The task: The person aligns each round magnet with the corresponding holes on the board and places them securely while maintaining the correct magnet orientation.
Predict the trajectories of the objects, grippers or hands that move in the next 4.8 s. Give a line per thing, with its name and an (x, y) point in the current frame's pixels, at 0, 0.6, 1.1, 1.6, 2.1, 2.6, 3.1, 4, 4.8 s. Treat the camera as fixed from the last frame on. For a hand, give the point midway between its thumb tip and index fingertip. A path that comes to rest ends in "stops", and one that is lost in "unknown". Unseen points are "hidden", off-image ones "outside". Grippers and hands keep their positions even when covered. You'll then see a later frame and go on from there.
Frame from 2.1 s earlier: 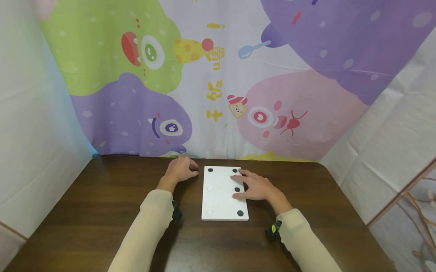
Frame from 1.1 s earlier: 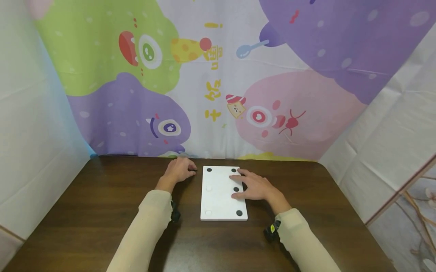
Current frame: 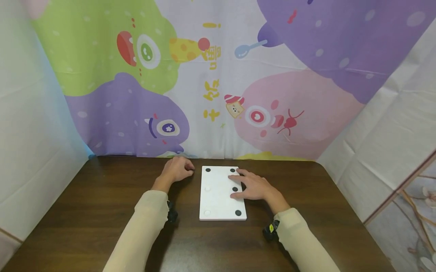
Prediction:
round black magnet: (191, 171) (189, 169) (188, 168) (188, 170) (190, 172) (193, 173) (196, 174) (203, 178) (209, 183)
left hand: (192, 169) (190, 167) (188, 167) (188, 169) (190, 171) (193, 172) (196, 173) (202, 178) (208, 181)

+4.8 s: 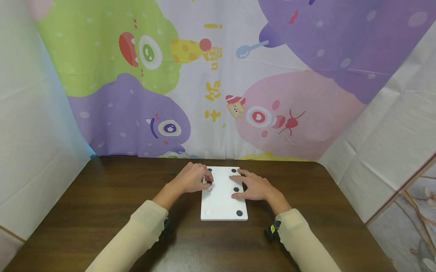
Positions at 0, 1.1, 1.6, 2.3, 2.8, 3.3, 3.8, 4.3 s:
left hand: (209, 182) (209, 187) (209, 188) (209, 188) (210, 184) (207, 181) (200, 177) (194, 176)

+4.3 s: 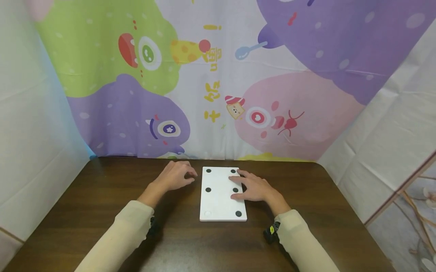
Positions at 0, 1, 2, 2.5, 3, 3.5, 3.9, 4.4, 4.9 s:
left hand: (194, 176) (182, 171) (177, 172) stops

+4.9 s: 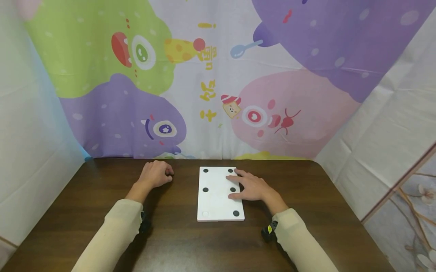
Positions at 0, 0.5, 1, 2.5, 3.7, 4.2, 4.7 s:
round black magnet: (170, 175) (171, 176) (171, 176) (180, 183) (190, 196) (194, 203) (199, 208)
left hand: (173, 174) (173, 175) (173, 175) (180, 182) (191, 194) (195, 201) (198, 205)

